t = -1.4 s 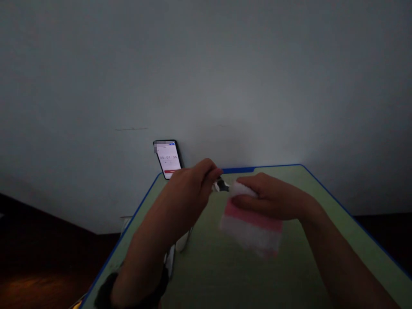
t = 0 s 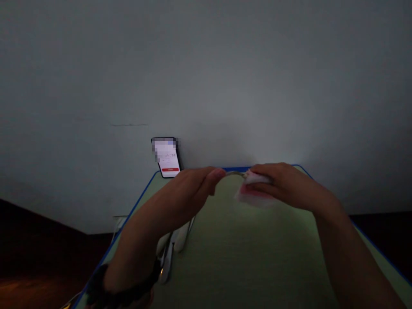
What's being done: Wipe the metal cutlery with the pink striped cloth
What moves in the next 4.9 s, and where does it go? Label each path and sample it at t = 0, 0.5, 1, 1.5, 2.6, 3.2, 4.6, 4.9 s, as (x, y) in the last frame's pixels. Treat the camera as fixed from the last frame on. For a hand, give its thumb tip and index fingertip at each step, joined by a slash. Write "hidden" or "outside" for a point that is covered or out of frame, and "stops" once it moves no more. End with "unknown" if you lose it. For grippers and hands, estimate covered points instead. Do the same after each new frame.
pink and white striped cloth: (256, 189) (259, 219) (253, 223) (258, 216) (249, 209) (260, 215) (271, 226) (273, 226)
white-handled fork: (245, 174) (237, 198) (231, 200) (232, 197) (230, 193) (235, 195) stops
left hand: (226, 176)/(223, 191) (226, 205)/(222, 205) (229, 208)/(231, 216) (223, 207)/(216, 216) (227, 194)/(224, 205) (227, 205)/(228, 207) (221, 200)/(221, 203) (220, 191)/(219, 202)
right hand: (249, 190)/(249, 185) (243, 214)/(244, 206) (241, 212)/(246, 215) (244, 201)/(251, 205) (239, 198)/(245, 201) (251, 202)/(248, 204) (256, 210)/(257, 211) (254, 209)/(263, 212)

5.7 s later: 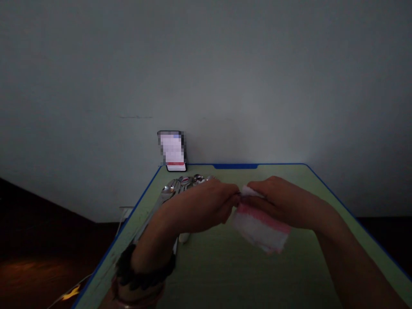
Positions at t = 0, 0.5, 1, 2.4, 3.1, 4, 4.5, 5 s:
pink and white striped cloth: (259, 223) (247, 223) (272, 214) (244, 212) (247, 213) (238, 202) stops
white-handled fork: (239, 196) (236, 189) (232, 182) (319, 178) stops
white-handled fork: (185, 236) (185, 236) (185, 236) (185, 236) (185, 236) (185, 236) (192, 223) (212, 208)
left hand: (238, 202)/(230, 216) (235, 193)/(224, 212) (202, 177)/(193, 194) (274, 208)/(278, 194) (269, 201)/(267, 191) (197, 194)/(188, 201) (201, 207)/(198, 209) (205, 202)/(201, 209)
right hand: (243, 205)/(250, 208) (236, 202)/(237, 206) (258, 197)/(259, 203) (317, 184)/(317, 177) (319, 182)/(322, 172) (242, 210)/(236, 195) (239, 222)/(237, 197) (245, 211)/(240, 200)

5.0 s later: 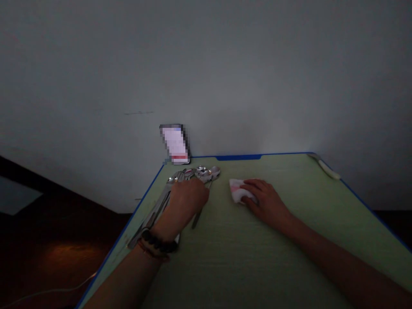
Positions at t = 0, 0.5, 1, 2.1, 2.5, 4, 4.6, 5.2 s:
pink and white striped cloth: (241, 191) (257, 171) (250, 178) (258, 177) (259, 178) (255, 168) (258, 181) (258, 183)
white-handled fork: (205, 187) (231, 194) (230, 191) (237, 187) (241, 187) (232, 181) (241, 190) (241, 191)
left hand: (206, 190)/(203, 197) (236, 199)/(233, 198) (237, 197)/(238, 190) (237, 195)/(241, 198) (242, 195)/(244, 203) (229, 187)/(233, 196) (241, 195)/(243, 201) (242, 196)/(245, 201)
right hand: (246, 199)/(241, 188) (267, 173)/(262, 172) (254, 186)/(257, 173) (265, 179)/(258, 173) (268, 168)/(256, 167) (262, 176)/(261, 172) (263, 171)/(256, 177) (264, 171)/(251, 178)

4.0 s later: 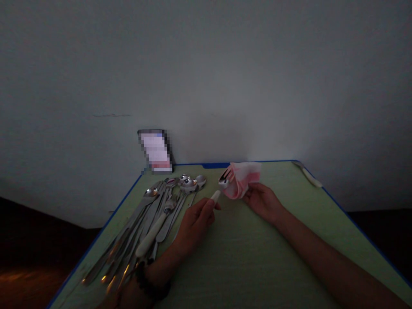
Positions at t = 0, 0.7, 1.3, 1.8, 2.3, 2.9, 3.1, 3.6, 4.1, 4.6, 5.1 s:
pink and white striped cloth: (241, 179) (245, 193) (244, 196) (236, 200) stops
white-handled fork: (217, 194) (226, 204) (226, 205) stops
left hand: (213, 202)/(218, 211) (226, 210)/(229, 215) (227, 211)/(231, 215) (227, 212)/(233, 214) (228, 213)/(233, 217) (226, 212)/(230, 211) (225, 211)/(225, 206) (223, 214)/(221, 204) (223, 216)/(221, 210) stops
right hand: (249, 187)/(248, 183) (250, 182)/(242, 189) (250, 183)/(237, 190) (240, 193)/(236, 197) (239, 191)/(235, 197) (242, 194)/(238, 198) (242, 192)/(238, 197) (240, 192)/(237, 196) (236, 199)/(235, 196) stops

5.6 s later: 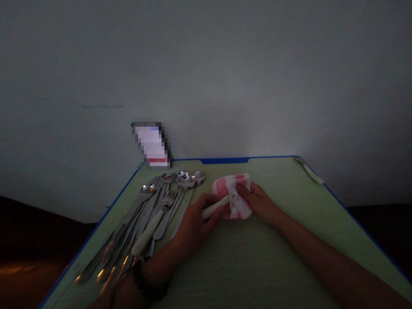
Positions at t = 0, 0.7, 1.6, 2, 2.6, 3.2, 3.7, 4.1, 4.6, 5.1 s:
pink and white striped cloth: (233, 196) (232, 201) (231, 204) (233, 205) (231, 200) (236, 186) (234, 195) (236, 198) (235, 196) (241, 173)
white-handled fork: (223, 202) (221, 200) (216, 194) (216, 193) (217, 195) (219, 195) (221, 200) (222, 201) (222, 201) (225, 167)
left hand: (223, 211)/(221, 203) (218, 208)/(210, 198) (210, 199)/(200, 187) (209, 199)/(201, 188) (211, 201)/(204, 192) (215, 202)/(205, 198) (220, 207)/(218, 199) (220, 208)/(217, 201) (219, 207)/(217, 200) (216, 172)/(217, 171)
right hand: (238, 188)/(232, 190) (236, 191)/(231, 194) (234, 194)/(226, 191) (235, 194)/(228, 195) (233, 194)/(228, 192) (245, 188)/(240, 183) (238, 190)/(234, 185) (239, 195)/(236, 189) (242, 183)/(234, 184) (242, 169)/(234, 168)

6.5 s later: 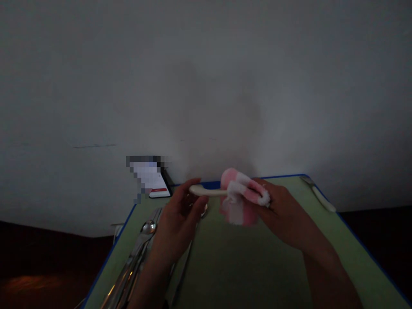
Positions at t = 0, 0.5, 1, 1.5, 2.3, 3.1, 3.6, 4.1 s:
pink and white striped cloth: (243, 197) (251, 186) (254, 188) (245, 218) (242, 208) (237, 199) (259, 197) (256, 191)
white-handled fork: (220, 192) (228, 193) (232, 199) (215, 220) (215, 215) (212, 212) (198, 206) (196, 202)
left hand: (204, 198)/(200, 182) (196, 204)/(197, 192) (214, 219)/(216, 222) (215, 226)/(215, 229) (212, 223)/(214, 224) (211, 223)/(213, 215) (190, 220)/(197, 212) (190, 215)/(196, 205)
right hand: (246, 196)/(241, 198) (259, 190)/(253, 186) (260, 182)/(254, 176) (238, 202)/(237, 201) (247, 190)/(244, 200) (245, 189)/(236, 181) (265, 191)/(254, 182) (259, 184)/(258, 175)

